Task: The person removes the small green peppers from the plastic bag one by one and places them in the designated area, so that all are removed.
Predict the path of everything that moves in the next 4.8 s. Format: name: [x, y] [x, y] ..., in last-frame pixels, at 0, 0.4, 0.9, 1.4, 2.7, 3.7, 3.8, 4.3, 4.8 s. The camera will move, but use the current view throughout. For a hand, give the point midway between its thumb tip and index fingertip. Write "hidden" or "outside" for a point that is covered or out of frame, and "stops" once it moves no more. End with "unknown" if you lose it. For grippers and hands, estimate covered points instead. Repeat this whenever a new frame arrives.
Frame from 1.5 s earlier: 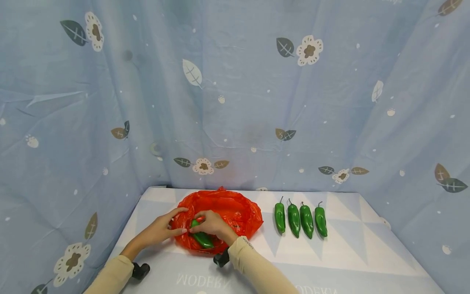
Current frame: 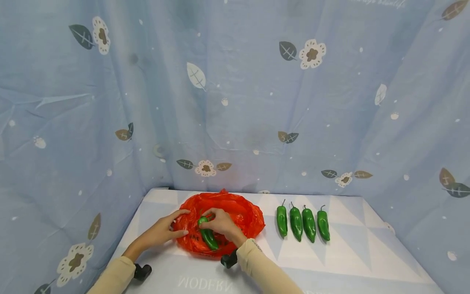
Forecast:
small green pepper: [208, 234] [210, 236] [211, 234] [212, 228] [229, 217] [248, 218] [250, 218] [264, 219] [283, 220]
right hand: [199, 223] [200, 225] [204, 222] [207, 214] [225, 199] [245, 201] [247, 200] [262, 201] [280, 202]

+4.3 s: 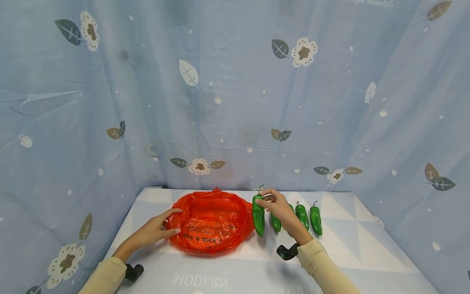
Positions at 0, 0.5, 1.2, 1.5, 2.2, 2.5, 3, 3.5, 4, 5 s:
small green pepper: [258, 216] [277, 217] [299, 220] [308, 222] [325, 223] [329, 224] stops
right hand: [256, 199] [274, 199] [297, 203] [308, 205] [324, 206] [328, 208] stops

